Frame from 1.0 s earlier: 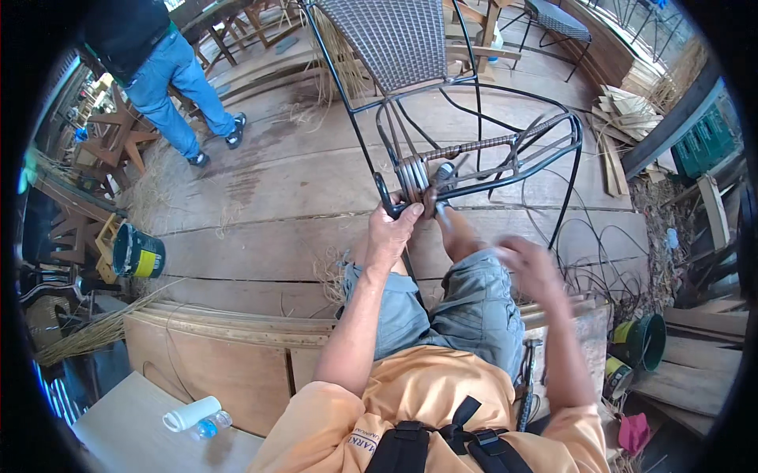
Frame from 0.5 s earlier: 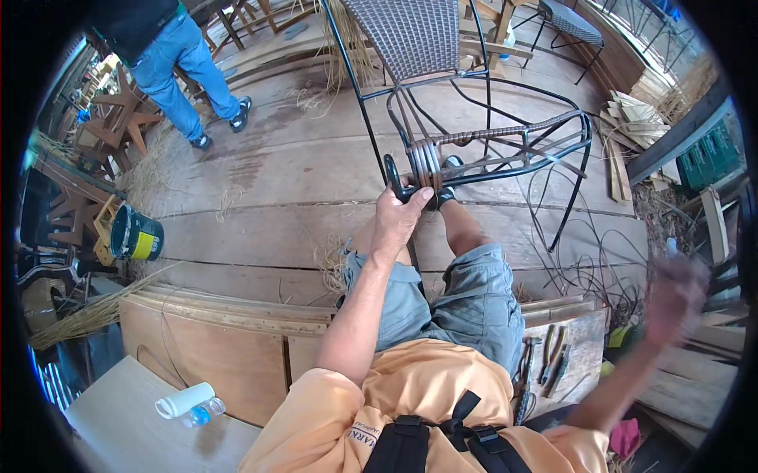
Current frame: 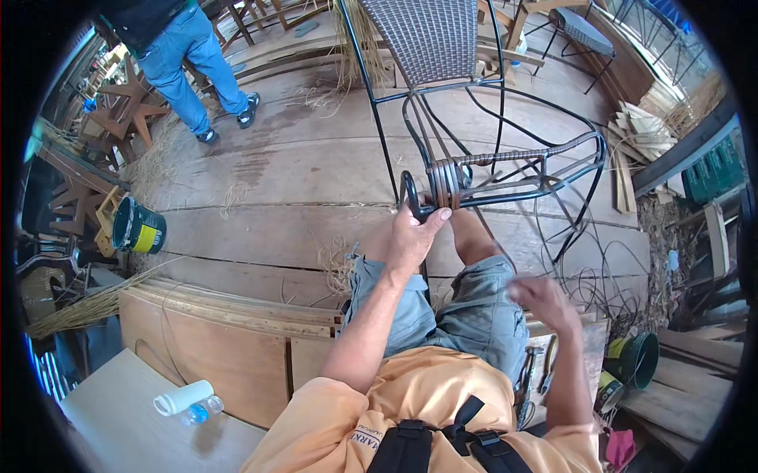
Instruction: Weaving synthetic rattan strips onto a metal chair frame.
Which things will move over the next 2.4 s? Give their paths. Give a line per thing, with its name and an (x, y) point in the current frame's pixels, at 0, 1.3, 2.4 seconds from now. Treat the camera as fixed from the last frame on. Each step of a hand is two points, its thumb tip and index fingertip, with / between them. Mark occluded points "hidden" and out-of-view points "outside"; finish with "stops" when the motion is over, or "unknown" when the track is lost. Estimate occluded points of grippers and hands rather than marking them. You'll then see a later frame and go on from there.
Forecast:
long brown synthetic rattan strip: (488, 234) (513, 201) (458, 203)
right hand: (520, 289)/(520, 286) (721, 151)/(724, 141) (464, 242)/(462, 217)

